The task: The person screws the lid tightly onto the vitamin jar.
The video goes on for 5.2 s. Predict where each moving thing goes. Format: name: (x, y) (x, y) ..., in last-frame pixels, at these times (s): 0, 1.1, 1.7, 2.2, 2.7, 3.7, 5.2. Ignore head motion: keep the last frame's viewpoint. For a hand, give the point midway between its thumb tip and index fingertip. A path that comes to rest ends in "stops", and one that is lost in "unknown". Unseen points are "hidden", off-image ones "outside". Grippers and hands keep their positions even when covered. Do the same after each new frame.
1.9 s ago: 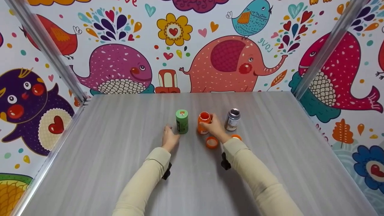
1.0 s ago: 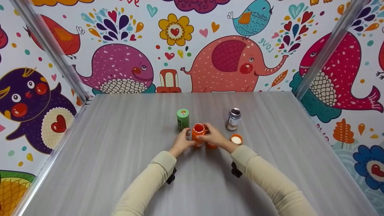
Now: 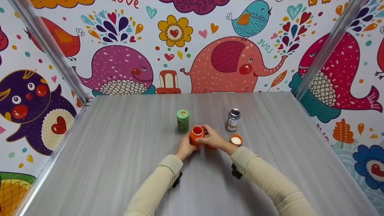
orange screw lid: hidden (212, 143) (212, 142) (212, 140) (211, 131) (208, 130) (198, 129)
right hand: (197, 136) (212, 145) (212, 145) (212, 143) (210, 135) (207, 132) (194, 134)

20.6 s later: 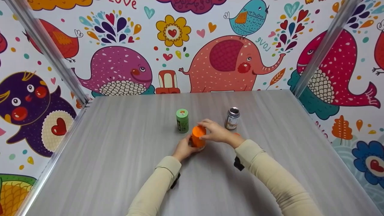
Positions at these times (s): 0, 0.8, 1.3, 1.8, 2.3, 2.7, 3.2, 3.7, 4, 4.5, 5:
orange vitamin jar: (199, 140) (198, 140) (198, 139) (199, 140) (198, 140) (198, 140) (198, 140) (198, 140) (199, 140) (201, 137) (205, 127)
orange screw lid: (199, 130) (199, 130) (199, 130) (199, 131) (199, 131) (199, 131) (199, 131) (199, 131) (199, 130) (202, 127) (206, 118)
right hand: (198, 134) (198, 136) (200, 133) (199, 133) (197, 134) (198, 134) (197, 134) (197, 134) (197, 134) (201, 131) (206, 125)

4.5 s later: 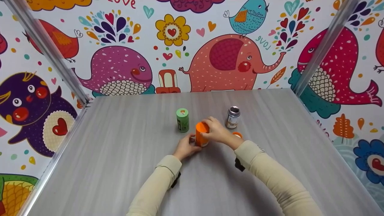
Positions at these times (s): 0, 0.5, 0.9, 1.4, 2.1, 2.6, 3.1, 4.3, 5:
orange vitamin jar: (202, 136) (205, 126) (207, 120) stops
orange screw lid: (202, 127) (206, 117) (208, 111) stops
silver labelled jar: (233, 118) (233, 118) (233, 118) (233, 118) (233, 117) (233, 117) hidden (214, 133) (207, 137)
right hand: (201, 130) (206, 124) (209, 118) (212, 112) (234, 113) (234, 117) unknown

